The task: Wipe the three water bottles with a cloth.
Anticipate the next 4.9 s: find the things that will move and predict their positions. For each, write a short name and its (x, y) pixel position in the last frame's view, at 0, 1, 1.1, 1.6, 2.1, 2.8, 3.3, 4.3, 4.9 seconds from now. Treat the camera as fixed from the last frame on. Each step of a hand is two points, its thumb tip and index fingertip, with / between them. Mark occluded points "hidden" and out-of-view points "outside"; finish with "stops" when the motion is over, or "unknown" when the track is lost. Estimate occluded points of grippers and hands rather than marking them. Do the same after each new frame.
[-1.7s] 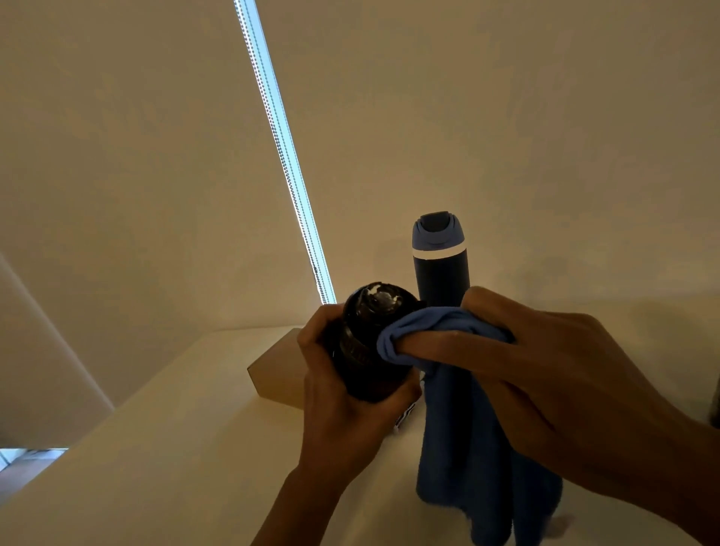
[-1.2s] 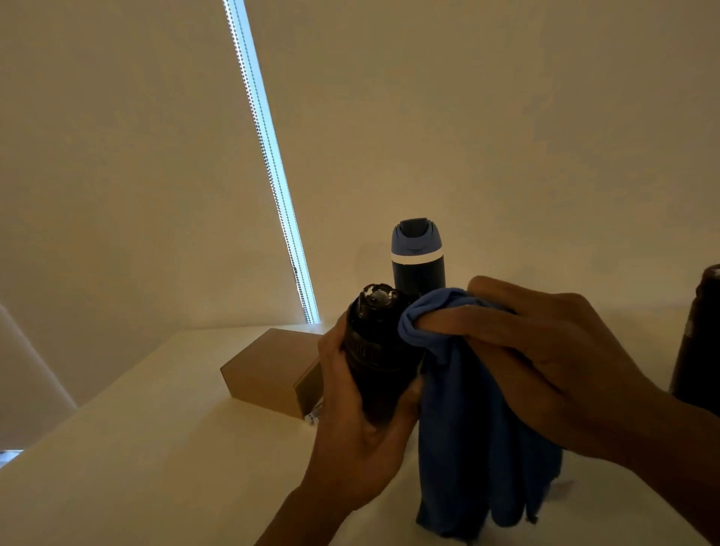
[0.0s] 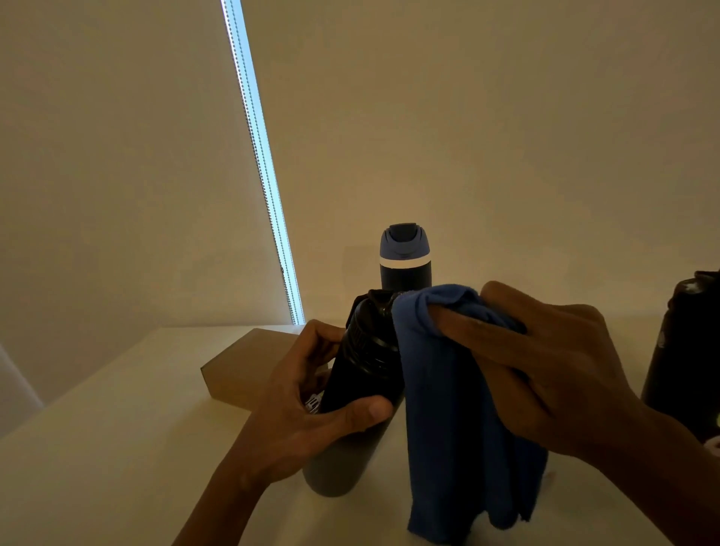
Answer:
black and gray gradient water bottle: (358, 396) (362, 395) (363, 397) (376, 393) (379, 397) (376, 393) (365, 392) (358, 398) (349, 403)
blue cloth: (456, 411) (458, 415) (469, 397) (501, 402) (526, 410) (498, 414) (506, 399) (480, 401) (484, 395)
left hand: (391, 405)/(365, 340) (384, 428)/(361, 331) (396, 463)/(369, 343) (413, 430)/(375, 324) (409, 437)/(385, 336) (411, 430)/(379, 328) (398, 418)/(371, 326) (389, 420)/(364, 327) (395, 405)/(363, 329)
right hand: (469, 335)/(438, 293) (434, 365)/(419, 349) (485, 314)/(441, 287) (488, 316)/(446, 316) (500, 302)/(459, 306) (487, 326)/(447, 321) (515, 290)/(467, 291) (475, 340)/(440, 321) (497, 321)/(466, 301)

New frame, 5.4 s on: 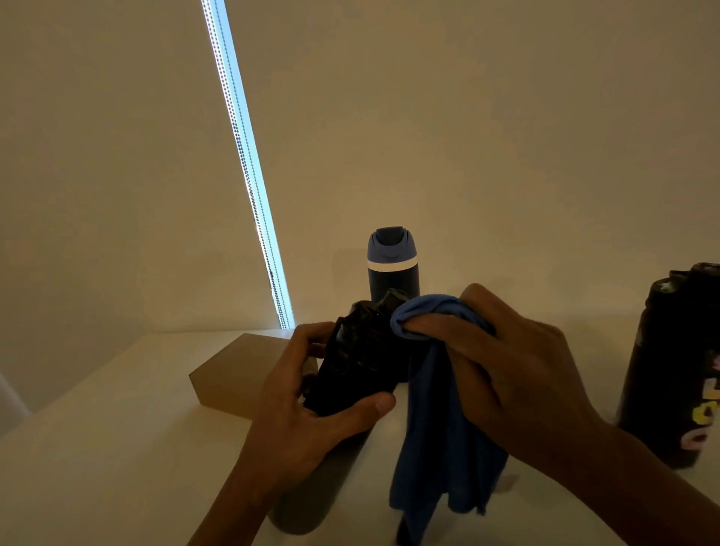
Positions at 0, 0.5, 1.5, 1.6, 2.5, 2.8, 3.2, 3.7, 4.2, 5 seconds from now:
black and gray gradient water bottle: (340, 409) (348, 411) (347, 404) (346, 402) (342, 405) (338, 405) (326, 401) (296, 376) (302, 377) (287, 373)
blue cloth: (439, 411) (452, 316) (479, 421) (464, 406) (438, 382) (422, 420) (393, 402) (415, 430) (396, 423) (371, 443)
left hand: (384, 404)/(349, 333) (394, 414)/(349, 332) (391, 402)/(346, 329) (387, 400)/(344, 329) (377, 391)/(342, 329) (368, 384)/(338, 331) (327, 355)/(326, 333) (226, 340)/(277, 336) (265, 339)/(285, 341) (238, 342)/(266, 337)
right hand: (442, 338)/(417, 309) (466, 321)/(421, 302) (446, 310)/(419, 301) (445, 313)/(418, 300) (445, 325)/(410, 298) (439, 331)/(401, 302) (418, 439)/(385, 412) (424, 451)/(404, 399) (397, 457)/(385, 397) (359, 537)/(354, 466)

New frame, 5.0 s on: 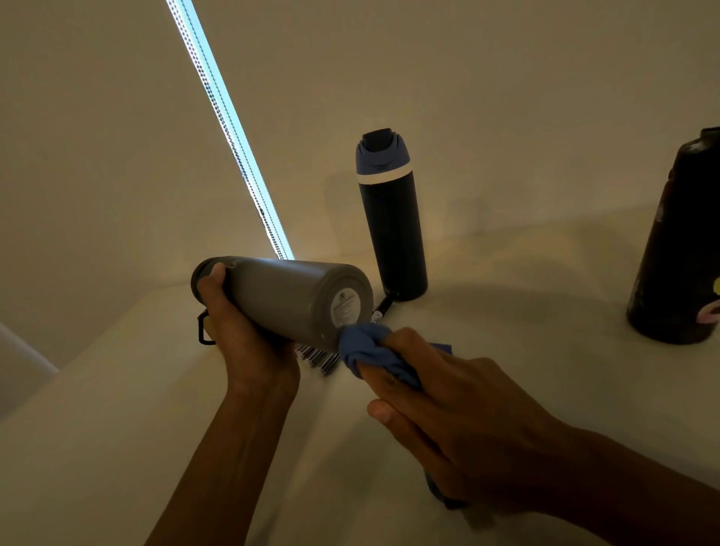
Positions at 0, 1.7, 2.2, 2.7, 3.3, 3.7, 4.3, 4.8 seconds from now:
black and gray gradient water bottle: (285, 298) (286, 300) (300, 287) (373, 248) (480, 211) (479, 207) stops
black water bottle with colorful letters: (682, 243) (682, 243) (682, 243) (682, 243) (682, 243) (682, 243) (682, 243) (562, 220)
blue cloth: (377, 351) hidden (435, 387) (444, 398) (474, 410) stops
left hand: (227, 271)/(258, 265) (233, 265)/(244, 267) (262, 249)/(253, 240) (388, 228)/(342, 186) (506, 192)/(453, 169) (487, 238)/(451, 213) (484, 307)/(480, 286) (408, 305)/(409, 294)

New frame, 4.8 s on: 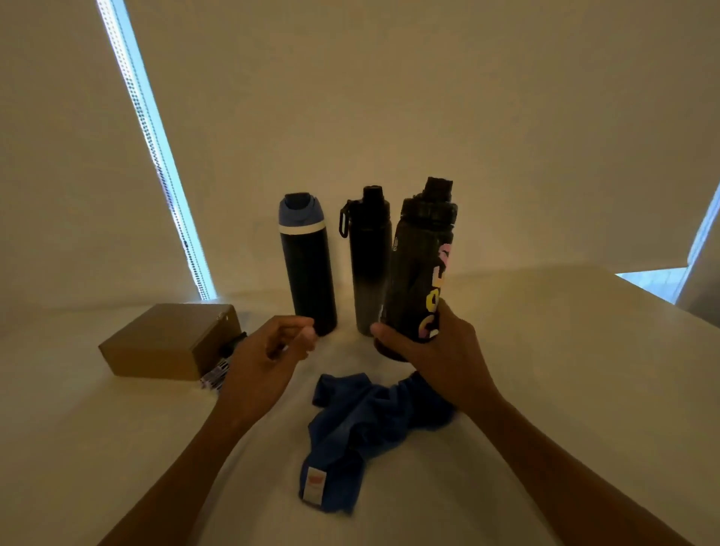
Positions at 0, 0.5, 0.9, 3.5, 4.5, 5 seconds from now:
black water bottle with colorful letters: (417, 272) (324, 310) (275, 292) hidden hidden (307, 332)
blue cloth: (362, 428) (362, 428) (362, 428) hidden hidden (342, 343)
left hand: (304, 333)/(307, 324) (305, 323)/(308, 322) (266, 307)/(275, 308) unknown
right hand: (377, 330)/(409, 307) (308, 374)/(327, 345) (324, 404)/(329, 343) unknown

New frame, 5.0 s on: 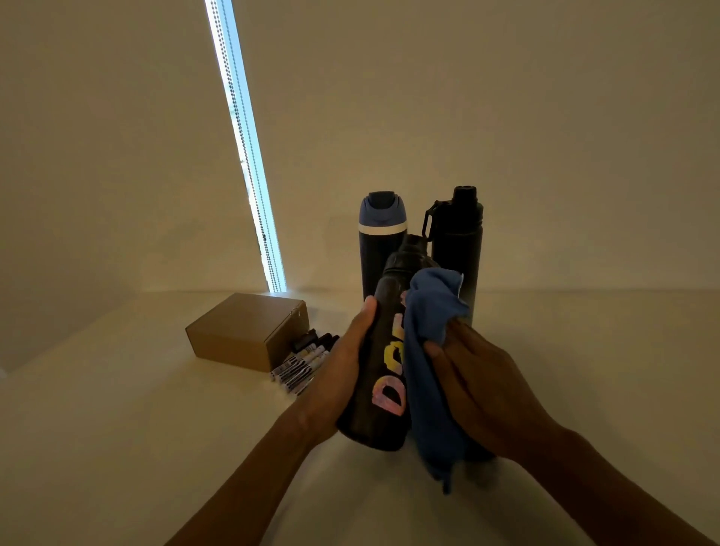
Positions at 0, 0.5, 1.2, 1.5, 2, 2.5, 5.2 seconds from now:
black water bottle with colorful letters: (390, 347) (351, 324) (343, 322) (381, 348) (340, 322) (392, 347) hidden
blue cloth: (431, 366) (381, 405) (366, 409) (420, 384) (366, 412) (429, 369) (430, 389)
left hand: (376, 323)/(403, 336) (324, 303)/(362, 322) (322, 295)/(359, 316) (366, 320)/(389, 332) (320, 291)/(355, 310) (367, 317)/(395, 327) unknown
right hand: (415, 390)/(424, 347) (391, 425)/(372, 404) (381, 450)/(362, 436) (426, 367)/(414, 352) (381, 454)/(363, 438) (418, 353)/(426, 339) (436, 348)/(426, 332)

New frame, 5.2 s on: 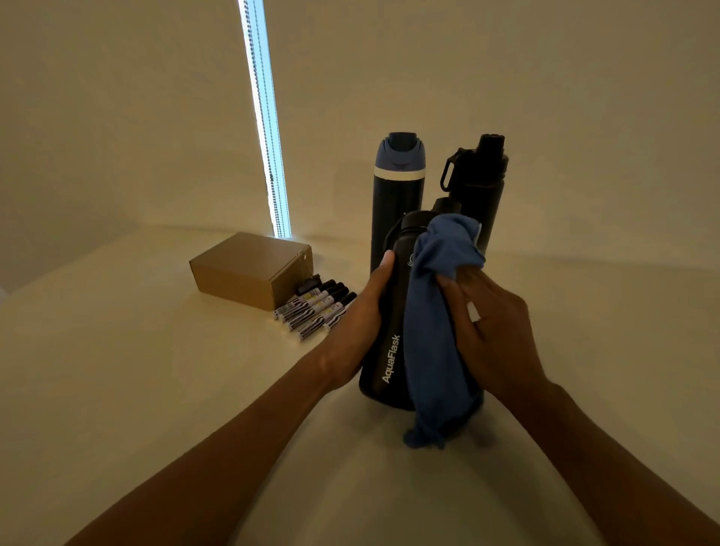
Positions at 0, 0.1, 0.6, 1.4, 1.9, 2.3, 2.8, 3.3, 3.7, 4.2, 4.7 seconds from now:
black water bottle with colorful letters: hidden hidden (346, 276) (367, 283) (351, 267) (350, 267) (349, 268) (385, 313) (366, 304) (357, 302) (340, 304)
blue cloth: (436, 332) (439, 333) (374, 378) (401, 342) (381, 366) (437, 335) (371, 364) (427, 345) (387, 356) (403, 355) (370, 386)
right hand: (448, 293)/(438, 278) (445, 293)/(443, 271) (382, 379)/(364, 371) (384, 359)/(380, 318) (383, 376)/(378, 330) (451, 289)/(442, 283) (380, 403)/(374, 355) (437, 310)/(437, 291) (400, 367)/(386, 355) (424, 335)/(410, 308) (400, 418)/(374, 408)

